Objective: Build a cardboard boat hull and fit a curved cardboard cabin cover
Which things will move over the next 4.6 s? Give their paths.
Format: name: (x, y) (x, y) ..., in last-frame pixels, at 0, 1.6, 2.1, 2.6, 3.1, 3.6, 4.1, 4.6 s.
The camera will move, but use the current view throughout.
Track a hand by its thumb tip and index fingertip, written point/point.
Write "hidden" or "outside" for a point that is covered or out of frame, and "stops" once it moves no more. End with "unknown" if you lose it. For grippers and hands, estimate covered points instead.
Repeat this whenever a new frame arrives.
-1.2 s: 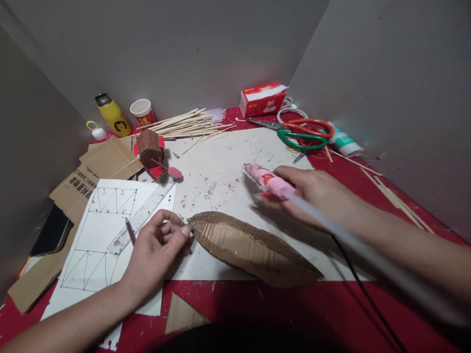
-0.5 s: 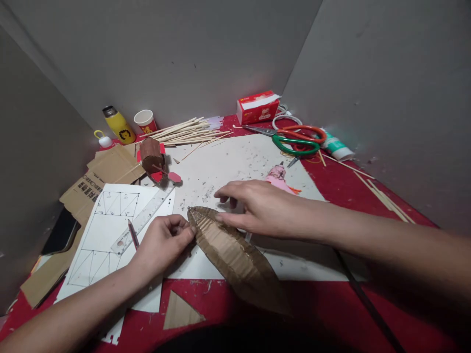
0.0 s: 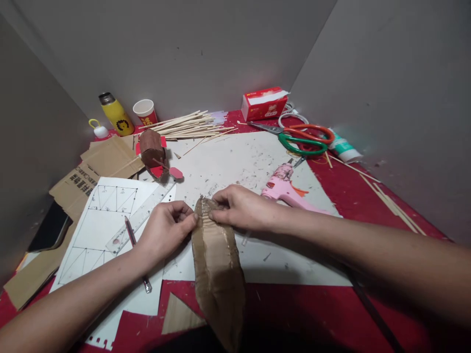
plain cardboard boat hull: (218, 267) (208, 269) (208, 269) (208, 269) (208, 269) (213, 281) stops
left hand: (198, 217)/(195, 226) (187, 207)/(179, 193) (176, 312)/(197, 300) outside (184, 225)/(187, 223) (202, 223)/(205, 225) (203, 219)/(207, 219) (206, 217)/(213, 219)
right hand: (216, 214)/(223, 219) (421, 268)/(437, 312) (417, 318)/(391, 290) outside (243, 244)/(240, 233) (215, 223)/(210, 231) (215, 221)/(211, 228) (216, 220)/(211, 227)

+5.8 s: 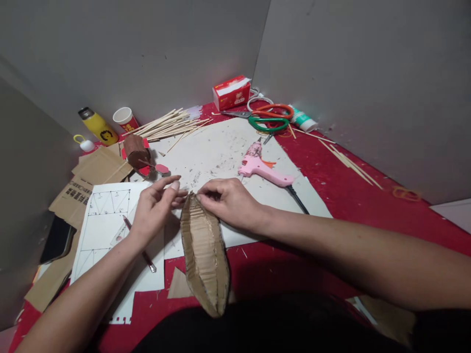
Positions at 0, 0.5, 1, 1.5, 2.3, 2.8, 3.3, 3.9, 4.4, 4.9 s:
plain cardboard boat hull: (205, 253) (205, 252) (206, 254) (205, 252) (209, 235) (225, 254) (197, 260) (196, 252) (189, 247) (178, 229)
painted model boat with curved cabin: (138, 156) (138, 156) (138, 156) (138, 156) (138, 156) (138, 156) (138, 156) (147, 156) (177, 144) (183, 138)
left hand: (181, 183)/(184, 181) (192, 205)/(189, 212) (194, 204)/(193, 209) (181, 187)/(198, 192) (189, 194)/(200, 201) (187, 209)/(216, 208) (174, 208)/(210, 232) (177, 200)/(205, 223) (172, 195)/(202, 208) (167, 187)/(192, 198)
right hand: (201, 197)/(197, 203) (203, 194)/(201, 200) (205, 193)/(204, 199) (206, 186)/(203, 191) (213, 159)/(226, 187) (185, 180)/(198, 202) (148, 185)/(150, 173) (150, 162)/(157, 157) (215, 144)/(217, 139) (232, 135)/(228, 132)

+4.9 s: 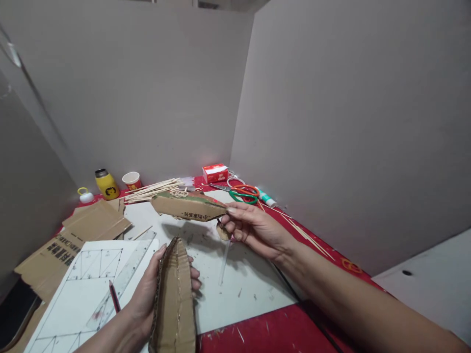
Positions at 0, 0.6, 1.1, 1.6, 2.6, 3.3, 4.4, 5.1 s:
plain cardboard boat hull: (174, 299) (168, 282) (167, 279) (167, 276) (167, 282) (169, 286) (167, 299) (175, 301)
painted model boat with curved cabin: (188, 205) (189, 206) (193, 201) (193, 196) (190, 190) (192, 190) (200, 214) (200, 214)
right hand: (227, 211)/(224, 208) (243, 210)/(237, 211) (252, 207)/(246, 210) (250, 208)/(242, 209) (255, 199)/(247, 204) (239, 194)/(235, 201) (236, 194)/(236, 197) (230, 208)/(239, 226)

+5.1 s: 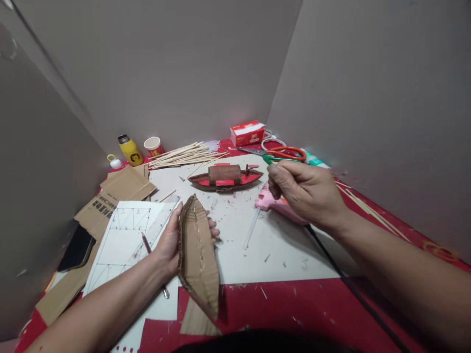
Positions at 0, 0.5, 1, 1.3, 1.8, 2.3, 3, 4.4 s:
plain cardboard boat hull: (197, 255) (194, 217) (181, 198) (184, 208) (210, 210) (215, 223) stops
left hand: (184, 204)/(208, 215) (161, 194)/(171, 193) (138, 184)/(151, 180) (141, 203)/(151, 191) (147, 201)/(157, 180) (179, 196)/(185, 194) (172, 213)/(178, 202) (224, 299)/(220, 317)
right hand: (266, 169)/(274, 191) (248, 194)/(259, 204) (249, 198)/(269, 221) (249, 181)/(238, 209) (242, 190)/(254, 208) (238, 197)/(253, 214) (271, 196)/(275, 210) (223, 326)/(201, 267)

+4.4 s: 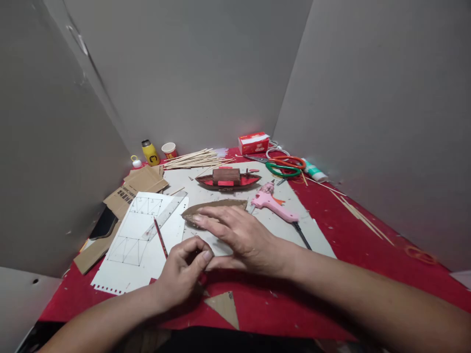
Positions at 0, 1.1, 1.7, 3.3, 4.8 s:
pink hot glue gun: (269, 202) (268, 202) (302, 194) (289, 196) (289, 196)
painted model boat with curved cabin: (227, 179) (227, 179) (227, 179) (229, 165) (211, 173)
left hand: (211, 251)/(208, 265) (209, 274)/(213, 279) (203, 270)/(203, 284) (226, 269)/(201, 267) (206, 250)/(202, 253)
right hand: (208, 267)/(196, 222) (275, 212)/(280, 202) (310, 201)/(310, 189) (240, 168)/(235, 147) (226, 181)/(210, 161)

